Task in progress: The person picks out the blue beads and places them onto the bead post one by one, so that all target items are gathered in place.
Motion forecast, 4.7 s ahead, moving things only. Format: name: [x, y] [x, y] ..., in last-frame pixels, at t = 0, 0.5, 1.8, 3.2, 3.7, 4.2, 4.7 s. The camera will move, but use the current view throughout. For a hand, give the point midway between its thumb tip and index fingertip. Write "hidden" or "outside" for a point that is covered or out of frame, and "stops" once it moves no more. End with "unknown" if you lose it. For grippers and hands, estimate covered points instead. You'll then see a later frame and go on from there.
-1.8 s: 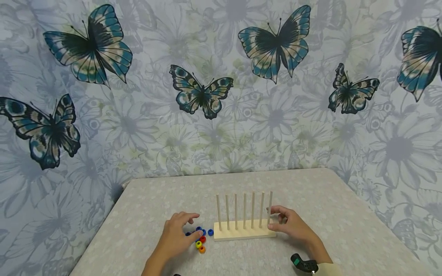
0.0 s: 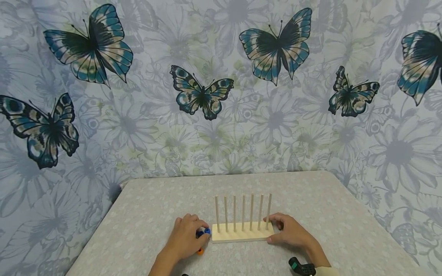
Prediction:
blue bead: [207, 231] [202, 220] [203, 186] [215, 193] [216, 195] stops
left hand: [203, 231] [198, 222] [200, 187] [211, 194] [212, 196] stops

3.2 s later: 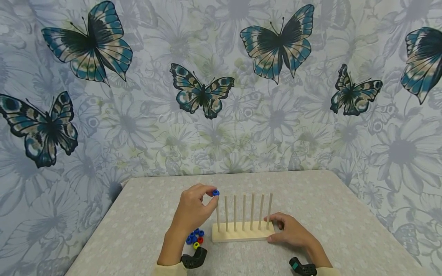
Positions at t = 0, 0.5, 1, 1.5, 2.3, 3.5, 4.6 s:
blue bead: [215, 193] [216, 195] [216, 196] [217, 197] [218, 231] stops
left hand: [212, 194] [212, 196] [213, 198] [213, 198] [210, 196] [187, 204] [170, 218]

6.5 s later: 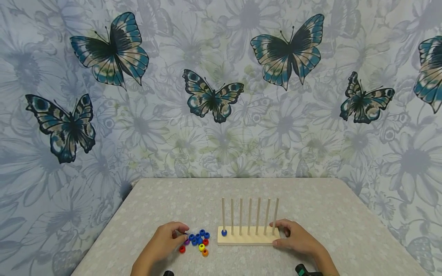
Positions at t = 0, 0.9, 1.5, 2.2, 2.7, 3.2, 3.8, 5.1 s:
blue bead: [186, 237] [186, 236] [185, 236] [186, 236] [185, 236] [182, 229] [180, 223] [184, 210]
left hand: [184, 233] [181, 236] [181, 237] [182, 237] [182, 236] [179, 229] [176, 222] [181, 208]

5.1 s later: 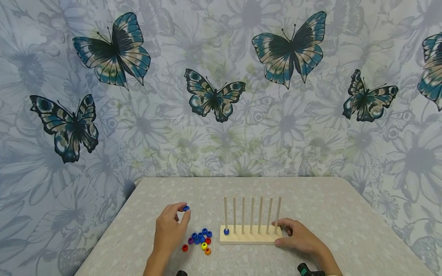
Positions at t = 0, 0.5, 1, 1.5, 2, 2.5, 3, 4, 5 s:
blue bead: [186, 209] [194, 204] [202, 198] [210, 193] [216, 191] [221, 192] [223, 194] [226, 197] [226, 198]
left hand: [183, 207] [192, 203] [200, 198] [207, 193] [213, 191] [219, 193] [220, 194] [223, 197] [222, 199]

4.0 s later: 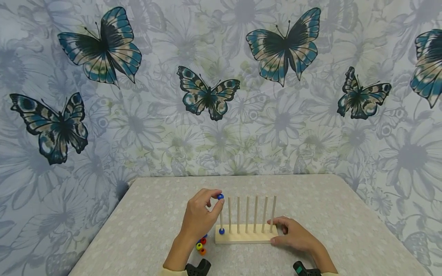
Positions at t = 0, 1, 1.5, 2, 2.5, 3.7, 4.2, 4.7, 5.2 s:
blue bead: [220, 197] [220, 198] [220, 198] [222, 228] stops
left hand: [217, 197] [217, 199] [216, 199] [215, 197] [213, 195] [188, 203] [183, 209] [183, 213] [184, 221]

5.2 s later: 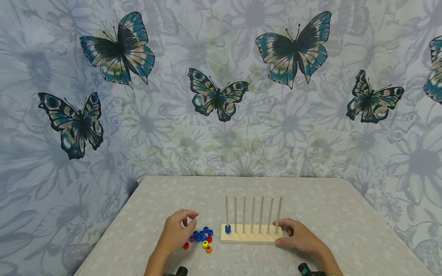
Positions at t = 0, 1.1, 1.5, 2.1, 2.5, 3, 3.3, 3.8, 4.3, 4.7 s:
left hand: [191, 218] [191, 231] [192, 233] stops

